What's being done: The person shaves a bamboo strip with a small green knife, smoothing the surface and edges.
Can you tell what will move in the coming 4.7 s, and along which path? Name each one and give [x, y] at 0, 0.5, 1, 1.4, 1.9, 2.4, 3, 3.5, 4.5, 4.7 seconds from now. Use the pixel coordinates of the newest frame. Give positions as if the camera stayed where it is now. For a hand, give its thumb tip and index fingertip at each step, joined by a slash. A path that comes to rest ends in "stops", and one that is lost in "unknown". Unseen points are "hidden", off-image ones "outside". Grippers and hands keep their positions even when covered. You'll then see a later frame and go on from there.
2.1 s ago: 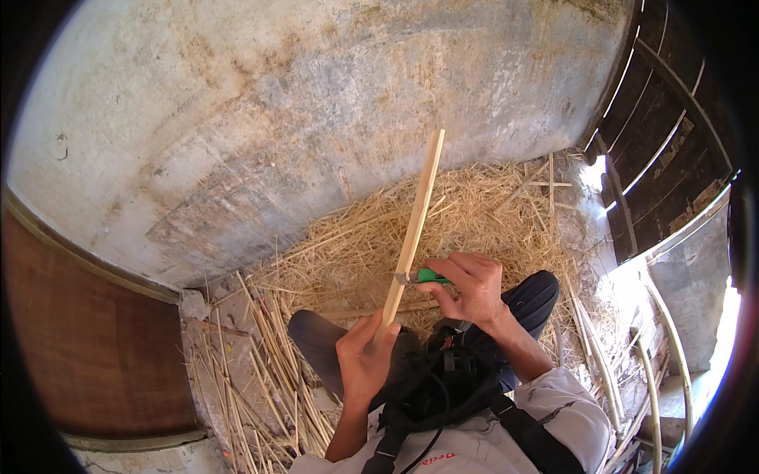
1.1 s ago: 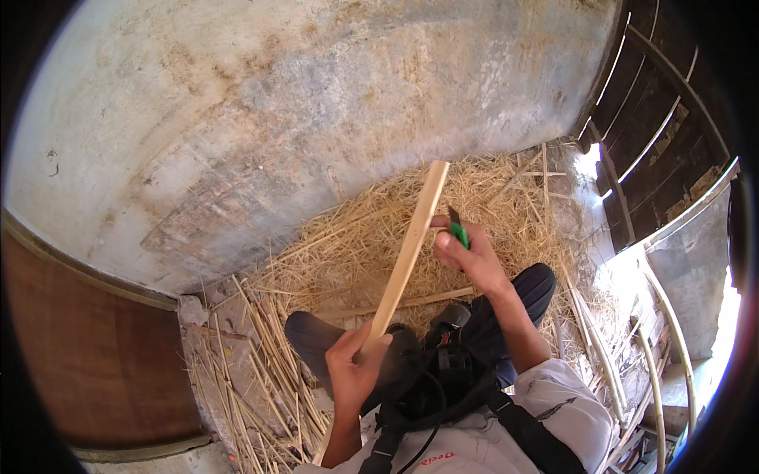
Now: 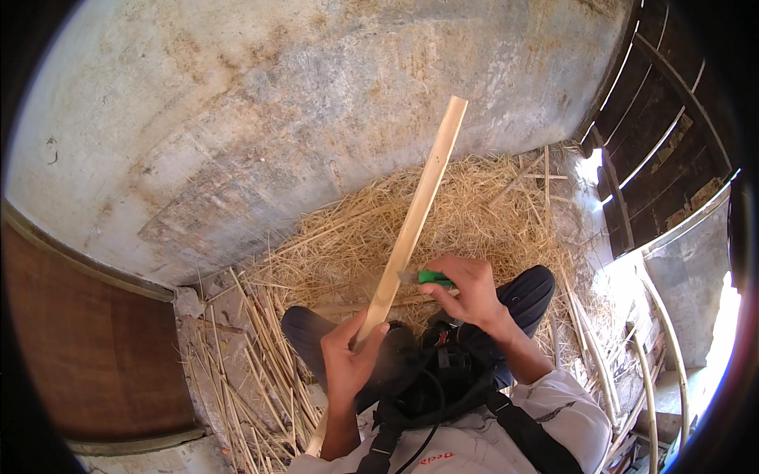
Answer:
long flat bamboo strip: [394, 275] [394, 270] [386, 274] [383, 278] [386, 297] [404, 294] [400, 304] [394, 296] [385, 295] [384, 295]
green utility knife: [434, 278] [432, 270] [424, 262] [426, 250] [448, 234] [468, 218] [453, 237] [442, 269] [431, 280] [430, 279]
left hand: [381, 326]/[373, 305] [384, 330]/[375, 306] [379, 337]/[368, 314] [377, 341]/[366, 319] [373, 363]/[367, 343] [381, 353]/[374, 337] [404, 324]/[405, 317] [394, 316]/[397, 325] [387, 319]/[389, 327] [385, 321]/[388, 328]
right hand: [420, 289]/[428, 271] [418, 280]/[427, 265] [413, 272]/[423, 256] [414, 258]/[426, 243] [484, 178]/[478, 181] [447, 209]/[428, 216] [431, 235]/[415, 244] [429, 284]/[431, 261] [417, 291]/[425, 270] [417, 289]/[425, 268]

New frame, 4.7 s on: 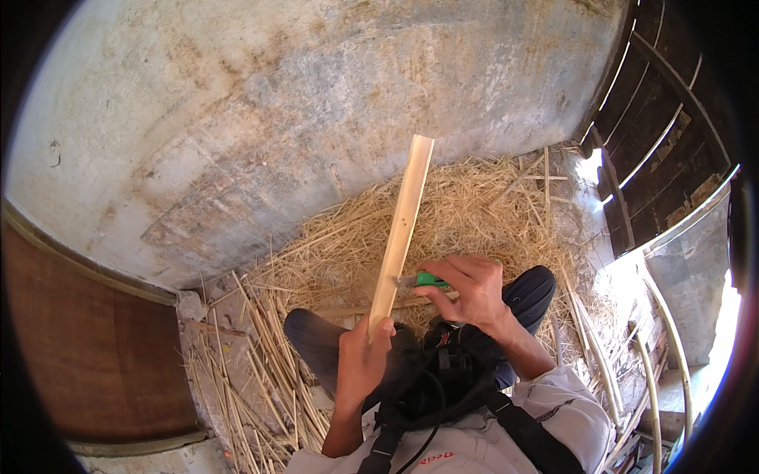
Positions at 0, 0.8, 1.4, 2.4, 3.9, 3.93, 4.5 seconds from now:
long flat bamboo strip: [385, 296] [384, 299] [383, 304] [379, 324] [376, 319] [376, 319] [382, 321]
green utility knife: [431, 280] [432, 271] [436, 259] hidden [441, 248] [437, 253] [454, 225]
left hand: [386, 322]/[389, 328] [385, 327]/[387, 335] [386, 334]/[386, 343] [379, 350]/[381, 362] [374, 348]/[379, 355] [374, 348]/[378, 355] [380, 353]/[383, 362]
right hand: [417, 290]/[425, 269] [418, 283]/[427, 262] [421, 270]/[430, 249] [489, 182]/[480, 183] [431, 256]/[436, 240] [428, 260]/[432, 243] [446, 226]/[451, 210]

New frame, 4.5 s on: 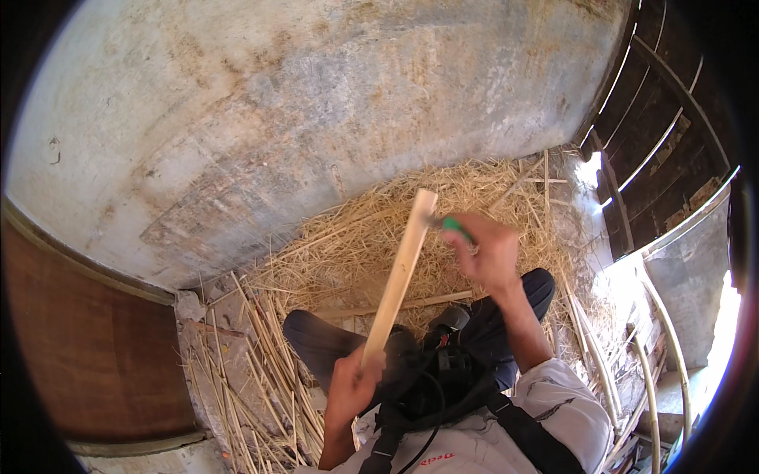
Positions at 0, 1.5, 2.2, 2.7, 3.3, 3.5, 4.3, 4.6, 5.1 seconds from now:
long flat bamboo strip: [383, 322] [406, 292] [417, 270] [423, 263] [408, 244] [411, 243] [410, 262] [416, 246] [406, 234]
green utility knife: [455, 228] [516, 186] [482, 228] [464, 242] [425, 278] [430, 272] [462, 218] [456, 215] [437, 239]
left hand: [381, 355]/[383, 364] [345, 360]/[345, 357] [353, 343]/[357, 350] [371, 354]/[380, 358] [376, 334]/[381, 336] [377, 335]/[380, 338] [381, 350]/[376, 350] [384, 337]/[375, 326] [389, 299]/[398, 311]
right hand: [447, 228]/[453, 212] [516, 156]/[494, 154] [450, 229]/[439, 214] [430, 255]/[423, 237] [416, 290]/[422, 268] [418, 283]/[426, 262] [440, 215]/[435, 210] [432, 206]/[411, 219] [431, 247]/[426, 240]

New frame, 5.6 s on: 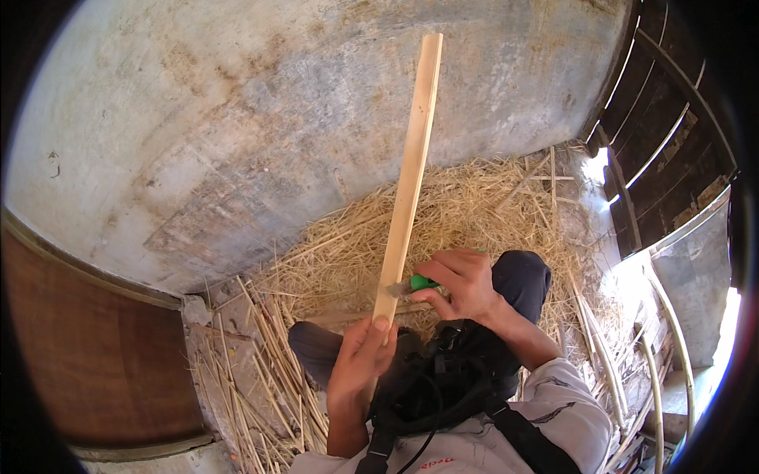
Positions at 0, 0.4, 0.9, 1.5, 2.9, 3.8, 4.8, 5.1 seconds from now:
long flat bamboo strip: [401, 231] [395, 235] [394, 237] [394, 239] [400, 243] [398, 265] [388, 266] [382, 249]
green utility knife: [425, 281] [421, 282] [420, 281] [422, 279] [424, 284] [440, 250] [475, 211] [458, 255]
left hand: [379, 315]/[392, 335] [374, 320]/[387, 344] [373, 321]/[385, 345] [376, 325]/[391, 341] [377, 337]/[388, 355] [376, 351]/[385, 369] [364, 363]/[373, 379] [366, 350]/[375, 360]
right hand: [409, 297]/[418, 272] [405, 296]/[417, 274] [404, 295]/[416, 272] [406, 289]/[419, 267] [413, 297]/[418, 276] [423, 263]/[433, 249] [463, 221]/[473, 213] [448, 289]/[457, 253]

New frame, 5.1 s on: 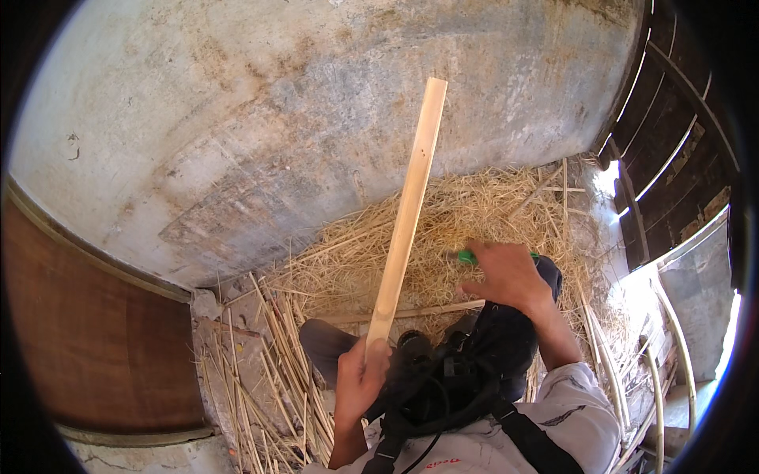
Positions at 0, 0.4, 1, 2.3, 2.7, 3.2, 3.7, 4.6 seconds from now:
long flat bamboo strip: [401, 246] [403, 238] [416, 242] [407, 241] [405, 243] [403, 272] [370, 312] [240, 199]
green utility knife: [472, 256] [448, 271] [453, 253] [434, 281] [434, 276] [502, 182] [447, 252] [458, 286]
left hand: [381, 344]/[388, 354] [385, 334]/[394, 345] [392, 339]/[400, 355] [387, 339]/[394, 354] [386, 343]/[392, 357] [380, 354]/[383, 366] [354, 328]/[344, 323] [356, 302]/[324, 273]
right hand: [461, 288]/[472, 254] [437, 286]/[442, 260] [442, 262]/[451, 246] [424, 293]/[432, 274] [428, 283]/[435, 265] [493, 190]/[495, 186] [442, 261]/[437, 238] [426, 303]/[431, 292]

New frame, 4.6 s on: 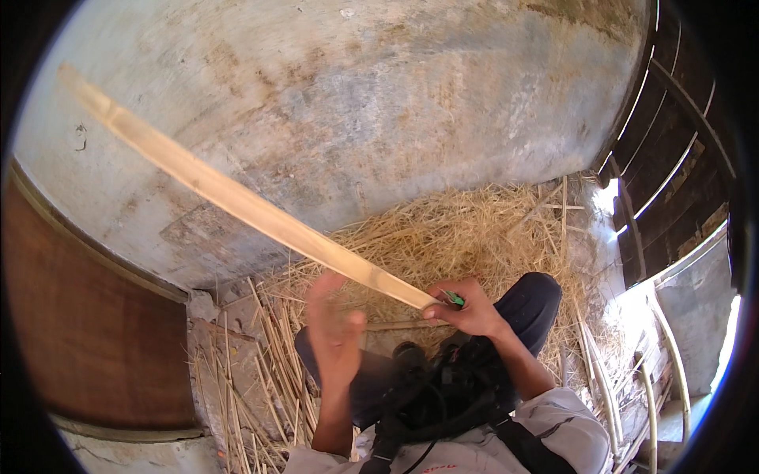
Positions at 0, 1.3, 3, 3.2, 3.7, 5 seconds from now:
long flat bamboo strip: [243, 204] [408, 162] [417, 194] [421, 160] [409, 98] [396, 120]
green utility knife: [454, 299] [506, 286] [475, 270] [477, 228] [460, 152] [428, 210]
left hand: [353, 311]/[323, 282] [431, 321]/[439, 307] [420, 312]/[438, 299] [404, 269]/[439, 278] [381, 189]/[418, 224] [392, 227]/[400, 247]
right hand: [422, 314]/[427, 304] [470, 284]/[466, 254] [431, 265]/[430, 252] [431, 229]/[431, 214] [417, 164]/[420, 156] [422, 217]/[427, 199]

